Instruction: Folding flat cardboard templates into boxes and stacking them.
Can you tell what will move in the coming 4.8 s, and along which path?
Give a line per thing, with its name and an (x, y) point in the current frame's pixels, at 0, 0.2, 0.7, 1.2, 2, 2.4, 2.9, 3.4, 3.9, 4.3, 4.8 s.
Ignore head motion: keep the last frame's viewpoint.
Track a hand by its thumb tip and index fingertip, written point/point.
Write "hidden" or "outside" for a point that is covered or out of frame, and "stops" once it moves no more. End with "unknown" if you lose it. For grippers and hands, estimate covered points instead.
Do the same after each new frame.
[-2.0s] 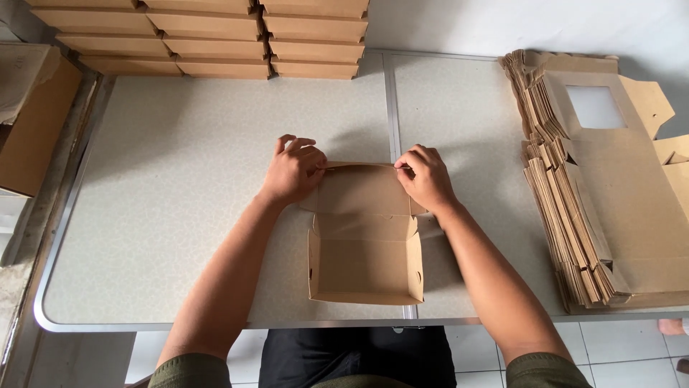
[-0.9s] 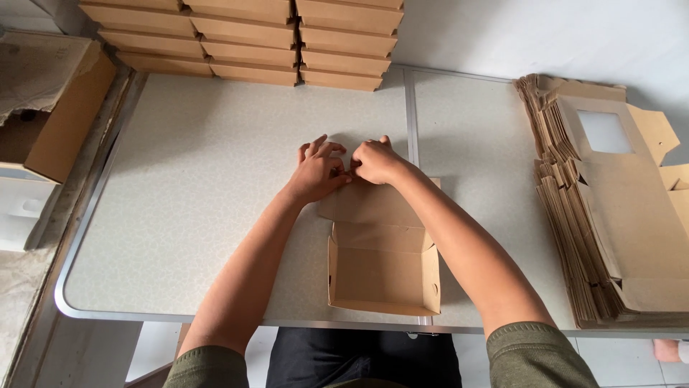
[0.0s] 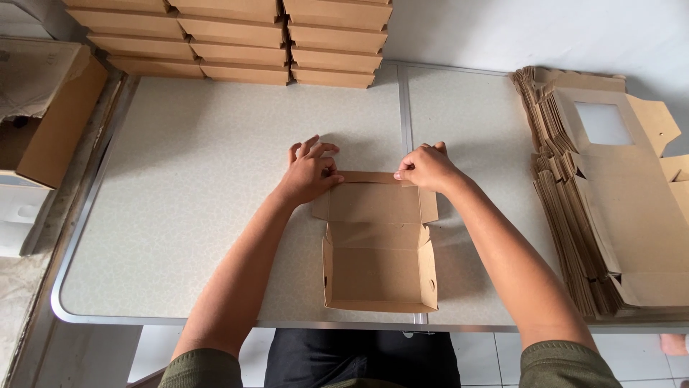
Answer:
brown cardboard clamshell box: (377, 239) (377, 240) (374, 237) (365, 245) (368, 241) (361, 239) stops
left hand: (342, 182)/(331, 178) (341, 182)/(330, 177) (344, 174)/(332, 166) (343, 178)/(334, 163) (356, 174)/(356, 169) (403, 182)/(399, 181) (403, 180)/(399, 178) (404, 180)/(400, 178) (403, 180)/(399, 183) (409, 184)/(405, 184) (410, 180)/(400, 185)
right hand: (398, 177)/(403, 181) (403, 175)/(407, 178) (420, 181)/(421, 165) (435, 182)/(444, 172) (430, 186)/(432, 167) (427, 185)/(433, 165) (422, 182)/(431, 164) (423, 181)/(433, 162) (417, 175)/(431, 162) (413, 175)/(426, 165) (413, 174)/(425, 164)

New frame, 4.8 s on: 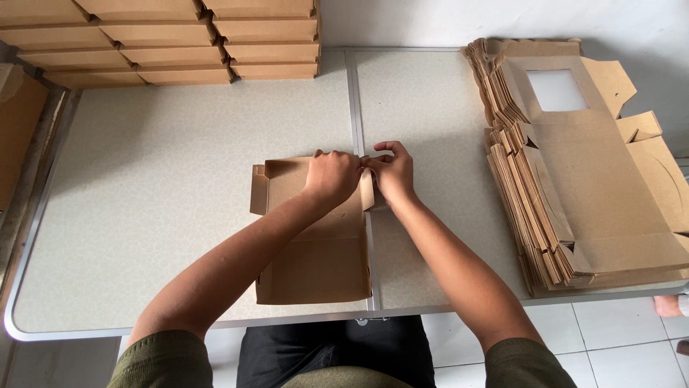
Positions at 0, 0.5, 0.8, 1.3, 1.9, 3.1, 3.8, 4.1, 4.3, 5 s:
left hand: (359, 167)/(351, 173) (356, 172)/(353, 164) (355, 178)/(356, 167) (344, 172)/(343, 159) (345, 191)/(354, 164) (260, 174)/(256, 174) (257, 169)/(259, 165) (271, 170)/(276, 164) (271, 169)/(281, 163) (277, 167)/(281, 173)
right hand: (360, 161)/(373, 149) (361, 161)/(372, 150) (362, 160)/(368, 149) (355, 166)/(361, 152) (349, 169)/(352, 156) (363, 179)/(376, 187) (372, 182)/(382, 193) (343, 165)/(350, 159) (297, 180)/(276, 156) (297, 183)/(284, 165)

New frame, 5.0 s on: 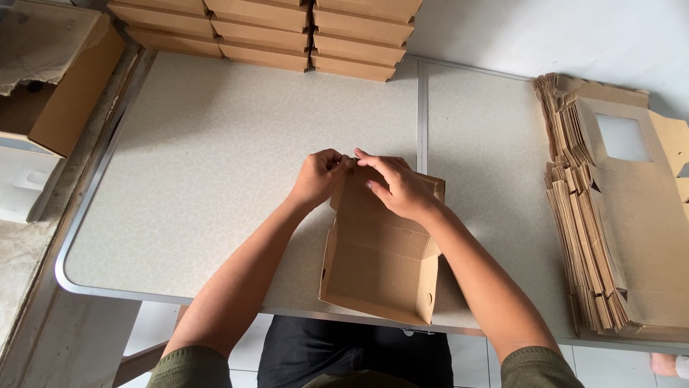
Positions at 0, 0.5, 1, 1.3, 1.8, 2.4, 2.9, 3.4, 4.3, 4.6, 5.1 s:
brown cardboard clamshell box: (384, 241) (385, 243) (389, 248) (393, 241) (397, 237) (398, 239) (390, 236) (379, 232) (377, 220) (376, 207) (373, 197)
left hand: (346, 164)/(347, 170) (345, 165)/(348, 172) (349, 168)/(349, 175) (345, 169)/(345, 172) (345, 168)/(345, 170) (352, 173)/(352, 171) (345, 173)/(342, 171) (331, 168)/(327, 171) (333, 154)/(330, 159) (331, 146)/(327, 152) (330, 144)/(321, 123)
right hand: (367, 185)/(359, 164) (365, 185)/(359, 169) (363, 168)/(362, 167) (357, 167)/(356, 165) (358, 169)/(363, 165) (360, 169)/(362, 166) (357, 170)/(363, 174) (390, 159)/(392, 157) (439, 175)/(444, 175) (436, 179)/(444, 160) (435, 181)/(434, 169)

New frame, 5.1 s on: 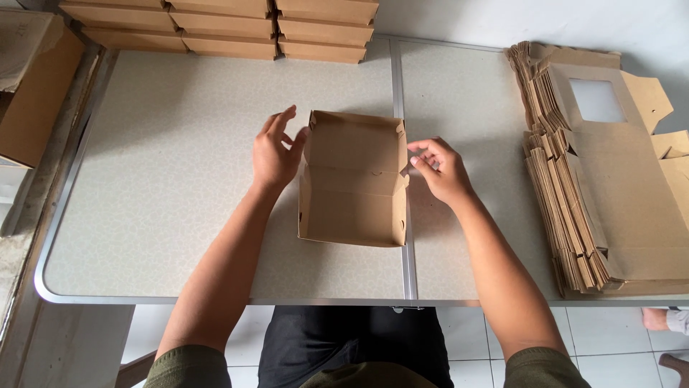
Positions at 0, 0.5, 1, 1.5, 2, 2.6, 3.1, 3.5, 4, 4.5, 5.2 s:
brown cardboard clamshell box: (353, 180) (352, 179) (331, 166) (327, 163) (328, 165) (331, 164) (325, 164) (322, 166) (327, 166) (359, 158) (328, 120)
left hand: (303, 130)/(292, 109) (381, 244)/(372, 215) (377, 207)/(366, 197) (362, 198)/(359, 193) (363, 194)/(366, 191) (362, 198)/(362, 193) (367, 202)/(368, 190) (368, 201)/(368, 186) (374, 203)/(374, 178) (298, 149)/(283, 139) (288, 131)/(279, 131)
right hand: (412, 159)/(410, 147) (397, 191)/(391, 178) (377, 183)/(375, 165) (374, 177)/(366, 165) (374, 184)/(372, 176) (374, 184)/(372, 176) (378, 181)/(372, 176) (377, 186)/(371, 181) (373, 188)/(363, 170) (412, 161)/(396, 150) (350, 216)/(353, 182)

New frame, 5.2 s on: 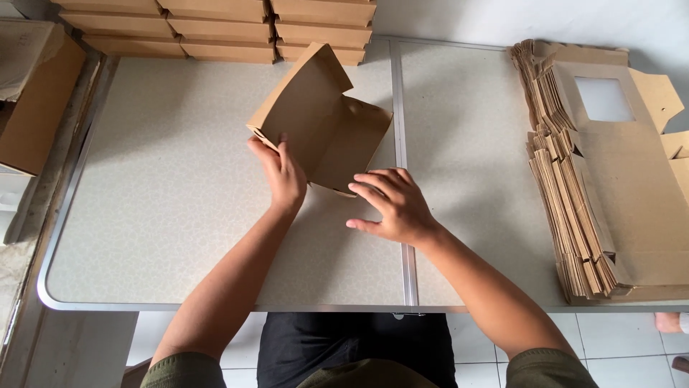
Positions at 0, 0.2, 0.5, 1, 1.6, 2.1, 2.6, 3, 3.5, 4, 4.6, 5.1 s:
brown cardboard clamshell box: (325, 124) (338, 120) (366, 123) (383, 125) (395, 133) (389, 137) (388, 136) (389, 134) (389, 137) (396, 132) (379, 127) (356, 127)
left hand: (284, 137)/(275, 137) (318, 146)/(296, 141) (346, 166)/(323, 148) (371, 182)/(371, 167) (374, 189)/(385, 182) (376, 196)/(380, 188) (374, 195)/(385, 188) (376, 196)/(388, 188) (381, 196)/(392, 187) (375, 194)/(393, 185) (352, 172)/(363, 151) (308, 156)/(300, 142)
right hand: (347, 221)/(350, 187) (354, 197)/(356, 176) (363, 187)/(365, 186) (392, 173)/(388, 173) (401, 175)/(397, 181) (398, 178)/(398, 185) (396, 179)/(397, 187) (396, 180)/(397, 189) (397, 182)/(397, 189) (393, 187)/(388, 190) (391, 190)/(381, 168) (388, 170)/(395, 135)

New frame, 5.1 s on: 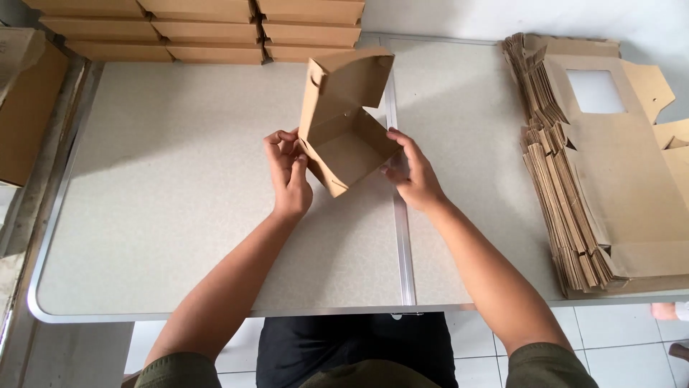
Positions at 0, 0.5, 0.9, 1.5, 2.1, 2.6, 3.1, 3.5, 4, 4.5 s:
brown cardboard clamshell box: (348, 127) (357, 143) (358, 146) (359, 155) (368, 155) (378, 159) (375, 165) (364, 163) (357, 155) (369, 158)
left hand: (300, 158)/(291, 144) (346, 195)/(298, 114) (314, 161)/(297, 130) (311, 161)/(306, 125) (327, 167)/(314, 118) (328, 176)/(322, 131) (342, 185)/(326, 149) (319, 164)/(306, 172) (293, 143)/(292, 151) (313, 156)/(307, 159)
right hand: (382, 169)/(388, 134) (381, 165)/(415, 126) (388, 161)/(425, 113) (394, 171)/(417, 125) (398, 164)/(418, 128) (417, 153)/(418, 124) (414, 159)/(407, 120) (407, 160)/(404, 123) (395, 165)/(408, 135) (401, 160)/(417, 135)

